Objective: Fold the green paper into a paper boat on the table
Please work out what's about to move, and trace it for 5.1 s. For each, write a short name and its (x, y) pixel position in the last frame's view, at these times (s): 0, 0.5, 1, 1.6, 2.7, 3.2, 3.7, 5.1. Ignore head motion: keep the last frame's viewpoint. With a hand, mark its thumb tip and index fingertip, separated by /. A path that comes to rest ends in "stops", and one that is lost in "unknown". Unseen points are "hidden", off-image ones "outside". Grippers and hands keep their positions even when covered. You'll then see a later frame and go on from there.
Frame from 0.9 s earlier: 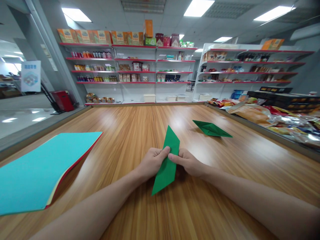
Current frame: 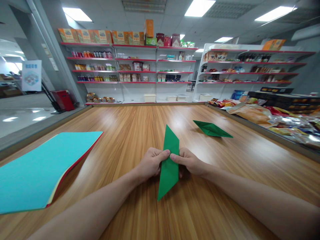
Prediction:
green paper boat: (170, 163) (167, 155) (167, 154) (168, 155) (167, 155) (169, 159) (167, 148) (161, 140)
left hand: (171, 149)/(165, 169) (167, 144)/(165, 159) (165, 143)/(161, 159) (167, 145)/(163, 160) (169, 147)/(163, 162) (165, 145)/(172, 163) (166, 143)/(164, 157) (172, 147)/(165, 165)
right hand: (171, 157)/(174, 173) (164, 163)/(175, 182) (164, 170)/(175, 188) (167, 158)/(181, 180) (166, 158)/(176, 181) (172, 156)/(174, 174) (167, 158)/(177, 178) (169, 167)/(176, 180)

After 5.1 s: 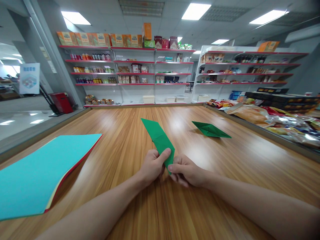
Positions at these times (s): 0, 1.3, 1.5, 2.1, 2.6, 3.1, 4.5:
green paper boat: (161, 142) (166, 163) (166, 166) (166, 169) (165, 170) (166, 176) (167, 152)
left hand: (171, 148)/(165, 167) (169, 148)/(167, 165) (172, 153)/(170, 170) (174, 156)/(174, 167) (175, 161)/(168, 171) (177, 164)/(167, 172) (165, 147)/(168, 147)
right hand: (168, 169)/(176, 182) (169, 159)/(176, 171) (169, 158)/(177, 172) (172, 148)/(176, 160) (173, 147)/(169, 146) (173, 144)/(170, 144) (171, 148)/(166, 142)

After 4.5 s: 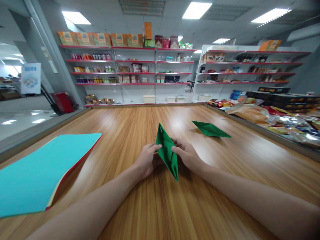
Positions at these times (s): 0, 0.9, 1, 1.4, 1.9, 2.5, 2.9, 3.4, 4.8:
green paper boat: (167, 151) (165, 156) (165, 156) (167, 154) (158, 146) (160, 145) (158, 146) (158, 150) (160, 150)
green paper boat: (211, 130) (211, 130) (211, 130) (211, 130) (211, 130) (204, 123) (181, 130) (165, 144) (169, 146)
left hand: (164, 145)/(167, 146) (169, 149)/(172, 147) (167, 148)/(170, 147) (163, 143)/(169, 147) (150, 137)/(163, 143) (152, 135)/(159, 141) (152, 135)/(158, 140) (156, 136)/(157, 135) (159, 140)/(157, 133)
right hand: (171, 147)/(166, 141) (167, 154)/(165, 140) (168, 151)/(165, 141) (169, 147)/(164, 139) (188, 131)/(187, 128) (202, 134)/(204, 129) (186, 133)/(183, 131) (175, 141)/(165, 142) (173, 145)/(168, 142)

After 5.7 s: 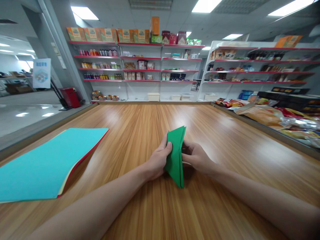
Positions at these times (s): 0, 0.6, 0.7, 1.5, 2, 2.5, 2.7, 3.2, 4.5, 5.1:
green paper boat: (174, 157) (167, 150) (169, 152) (172, 155) (174, 156) (171, 147) (171, 146) (202, 129) (183, 128) (175, 135)
green paper boat: (181, 153) (170, 146) (171, 148) (173, 152) (174, 153) (171, 143) (172, 141) (203, 127) (185, 126) (178, 132)
left hand: (173, 141)/(170, 132) (167, 137)/(179, 142) (166, 138)/(178, 143) (178, 147)/(181, 147) (175, 154)/(174, 151) (170, 143)/(176, 145) (165, 137)/(174, 142) (163, 136)/(170, 141) (172, 141)/(162, 127) (177, 146)/(177, 144)
right hand: (176, 158)/(171, 146) (183, 142)/(182, 134) (182, 142)/(179, 140) (178, 148)/(175, 144) (178, 149)/(174, 147) (183, 149)/(178, 142) (180, 152)/(174, 149) (202, 134)/(201, 132) (195, 126)/(195, 134) (180, 149)/(182, 135)

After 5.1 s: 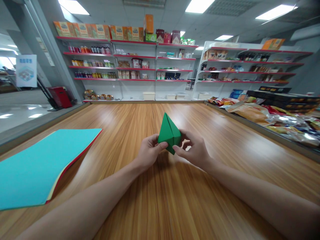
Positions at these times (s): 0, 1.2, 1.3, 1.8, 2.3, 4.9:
green paper boat: (169, 133) (184, 124) (186, 126) (190, 130) (195, 128) (203, 126)
green paper boat: (171, 130) (185, 123) (187, 124) (191, 128) (195, 126) (203, 123)
left hand: (170, 143)/(170, 141) (168, 147)/(165, 134) (168, 147)/(166, 135) (166, 146)/(165, 137) (166, 147)/(166, 139) (94, 139)/(84, 140)
right hand: (174, 147)/(176, 133) (192, 130)/(191, 128) (194, 130)/(193, 129) (195, 136)/(193, 133) (189, 137)/(191, 136) unknown

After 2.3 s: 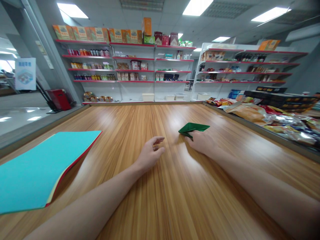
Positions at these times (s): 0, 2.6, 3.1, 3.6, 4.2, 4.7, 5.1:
green paper boat: (193, 129) (201, 127) (201, 127) (201, 127) (201, 127) (203, 125) (214, 126)
green paper boat: (194, 127) (201, 124) (201, 124) (201, 124) (201, 124) (203, 123) (214, 124)
light blue paper sheet: (44, 165) (44, 165) (27, 162) (30, 160) (34, 159) stops
left hand: (164, 148)/(165, 140) (93, 141)/(84, 142) (101, 138)/(85, 140) unknown

